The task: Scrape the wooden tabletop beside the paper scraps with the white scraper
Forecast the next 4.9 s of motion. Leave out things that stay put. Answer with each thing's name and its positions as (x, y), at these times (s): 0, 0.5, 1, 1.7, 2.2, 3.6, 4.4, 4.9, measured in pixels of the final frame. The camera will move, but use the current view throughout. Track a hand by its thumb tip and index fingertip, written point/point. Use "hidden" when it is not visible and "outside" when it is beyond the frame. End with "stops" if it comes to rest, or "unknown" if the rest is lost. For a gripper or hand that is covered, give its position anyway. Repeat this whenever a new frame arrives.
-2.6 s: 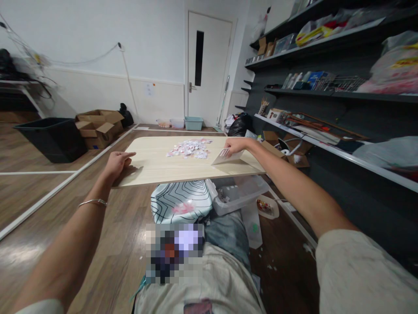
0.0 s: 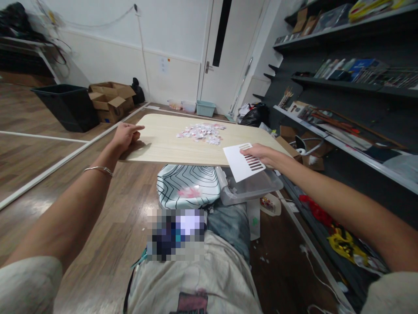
white slotted scraper card: (243, 161) (229, 156) (214, 153) (217, 149) (208, 151) (248, 157) stops
right hand: (240, 154)/(241, 153) (222, 151)/(226, 149) (208, 145)/(214, 137) (211, 135)/(217, 128) (198, 141)/(203, 136) (240, 145)/(243, 148) stops

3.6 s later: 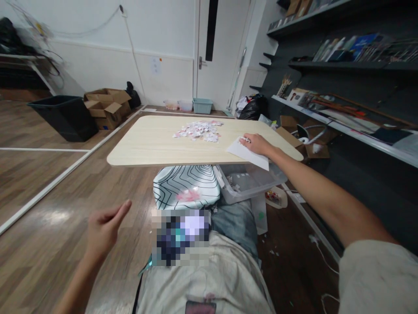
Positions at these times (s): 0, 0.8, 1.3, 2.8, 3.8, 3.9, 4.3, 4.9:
left hand: (127, 213)/(119, 233) (164, 240)/(148, 252) (166, 231)/(161, 242) (174, 228)/(165, 236) (171, 238)/(163, 236) unknown

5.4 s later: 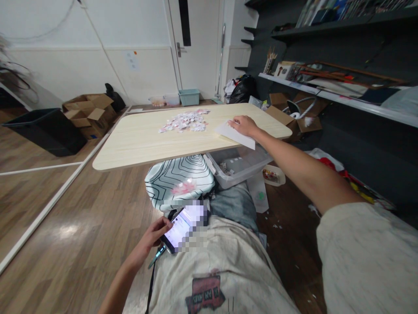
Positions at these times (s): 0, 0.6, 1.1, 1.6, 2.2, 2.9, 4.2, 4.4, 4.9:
left hand: (174, 221)/(168, 229) (170, 219)/(166, 230) (172, 220)/(167, 230) (176, 221)/(168, 229) (177, 224)/(168, 227) (178, 223)/(169, 227) (172, 228)/(170, 228) (174, 228)/(170, 228) (178, 230)/(171, 227)

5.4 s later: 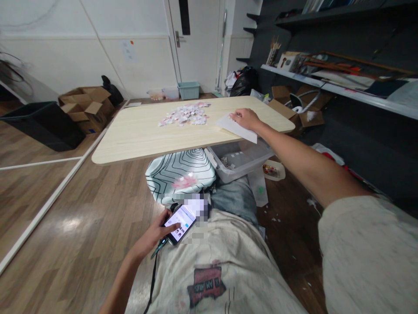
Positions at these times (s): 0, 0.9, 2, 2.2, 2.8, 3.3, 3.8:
left hand: (181, 222)/(173, 220) (181, 218)/(171, 220) (181, 216)/(173, 219) (180, 218)/(171, 220) (182, 214)/(172, 218) (183, 212)/(172, 218) unknown

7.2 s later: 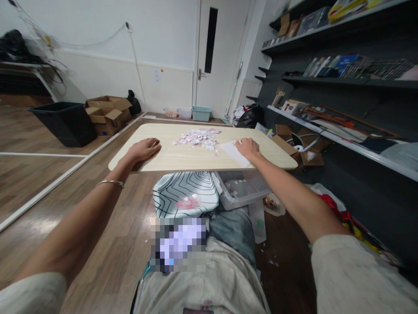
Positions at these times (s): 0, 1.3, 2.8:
white slotted scraper card: (236, 153) (241, 155) (200, 154)
right hand: (237, 141)/(240, 144) (238, 141)/(242, 145) (189, 135)/(198, 130)

